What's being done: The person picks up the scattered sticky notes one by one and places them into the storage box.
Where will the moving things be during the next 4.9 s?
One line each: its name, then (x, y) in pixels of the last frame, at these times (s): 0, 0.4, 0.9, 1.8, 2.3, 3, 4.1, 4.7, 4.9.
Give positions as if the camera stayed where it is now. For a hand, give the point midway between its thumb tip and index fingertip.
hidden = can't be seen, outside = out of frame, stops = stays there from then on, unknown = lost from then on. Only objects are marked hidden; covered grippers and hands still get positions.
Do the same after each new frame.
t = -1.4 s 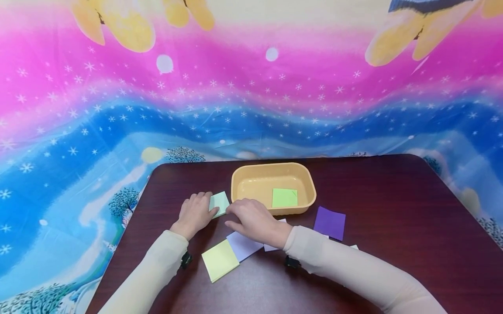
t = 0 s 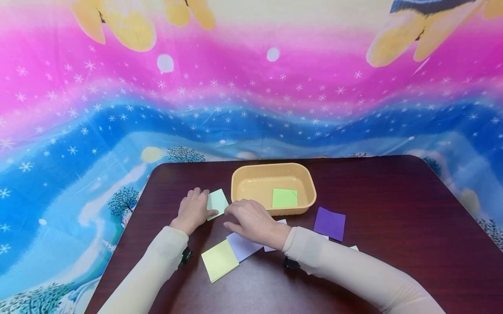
mint green sticky note pad: (216, 204) (214, 204) (214, 203) (210, 199) (208, 199) (206, 194) (207, 186) (212, 182) (212, 181)
left hand: (214, 204) (211, 201) (210, 199) (207, 196) (204, 195) (200, 191) (202, 183) (206, 179) (207, 179)
right hand: (227, 220) (227, 219) (227, 218) (225, 213) (224, 209) (222, 206) (224, 201) (227, 198) (228, 197)

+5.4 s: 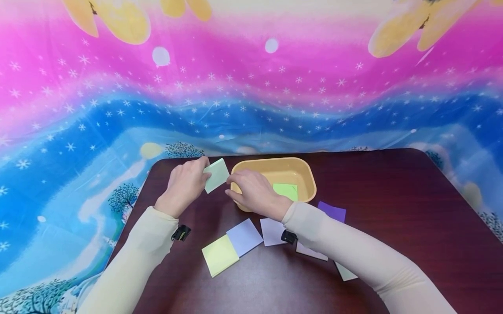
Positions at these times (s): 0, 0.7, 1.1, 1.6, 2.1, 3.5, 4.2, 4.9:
mint green sticky note pad: (215, 175) (221, 173) (224, 173) (229, 172) (235, 171) (246, 176) (252, 181) (254, 188)
left hand: (210, 173) (217, 172) (222, 171) (227, 168) (233, 168) (245, 172) (251, 176) (254, 182)
right hand: (229, 188) (233, 183) (235, 181) (237, 179) (243, 178) (255, 178) (259, 179) (262, 181)

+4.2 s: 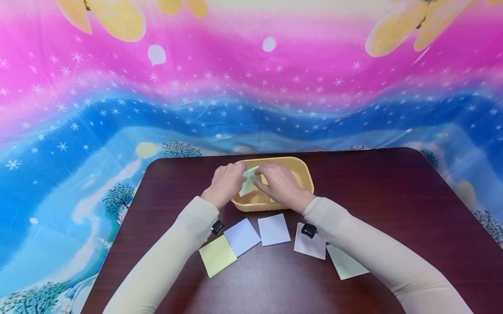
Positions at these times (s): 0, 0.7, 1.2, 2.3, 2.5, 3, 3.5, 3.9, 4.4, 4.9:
mint green sticky note pad: (249, 181) (252, 188) (253, 191) stops
left hand: (249, 176) (251, 182) (254, 185) (252, 187) (253, 187) (253, 187) (255, 187) (256, 186) (258, 186) (262, 186)
right hand: (256, 179) (260, 180) (261, 180) (262, 183) (260, 184) (260, 185) (260, 185) (263, 183) (267, 182) (269, 180)

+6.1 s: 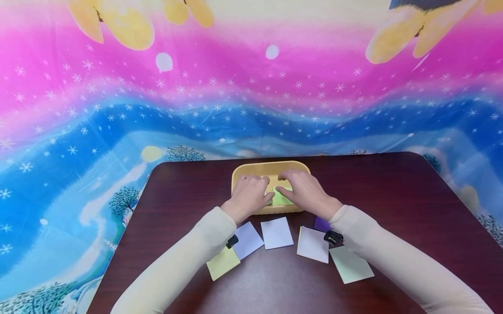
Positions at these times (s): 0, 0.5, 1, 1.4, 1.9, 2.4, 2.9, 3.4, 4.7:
left hand: (272, 191) (276, 194) (280, 196) (285, 197) (290, 197) (295, 199) (300, 203) (305, 205) (314, 217)
right hand: (280, 185) (286, 186) (292, 187) (296, 188) (305, 187) (312, 187) (318, 190) (324, 193) (329, 209)

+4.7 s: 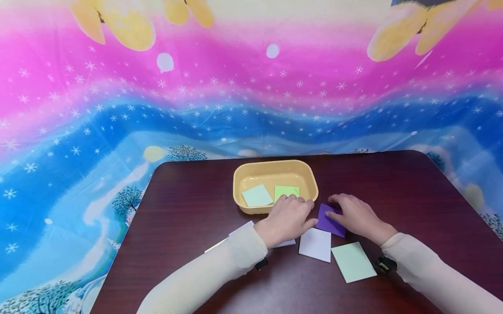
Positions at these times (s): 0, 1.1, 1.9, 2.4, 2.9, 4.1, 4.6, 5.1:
dark purple sticky note pad: (332, 221) (331, 220) (332, 220) (332, 220) (332, 218) (337, 212) (341, 208) (342, 203)
left hand: (315, 216) (316, 222) (315, 223) (314, 223) (316, 223) (324, 219) (328, 217) (329, 214)
right hand: (331, 208) (331, 216) (330, 215) (332, 212) (335, 208) (341, 200) (345, 196) (347, 193)

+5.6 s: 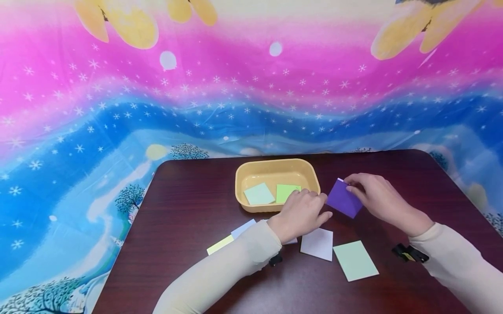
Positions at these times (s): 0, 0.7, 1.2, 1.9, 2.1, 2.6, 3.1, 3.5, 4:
dark purple sticky note pad: (344, 198) (340, 193) (335, 191) (332, 190) (330, 190) (325, 189) (322, 187) (316, 184) (310, 181)
left hand: (330, 210) (326, 203) (320, 203) (318, 199) (316, 197) (310, 197) (306, 192) (302, 192) (298, 190)
right hand: (349, 187) (345, 183) (341, 181) (337, 180) (336, 179) (329, 179) (327, 175) (322, 173) (316, 170)

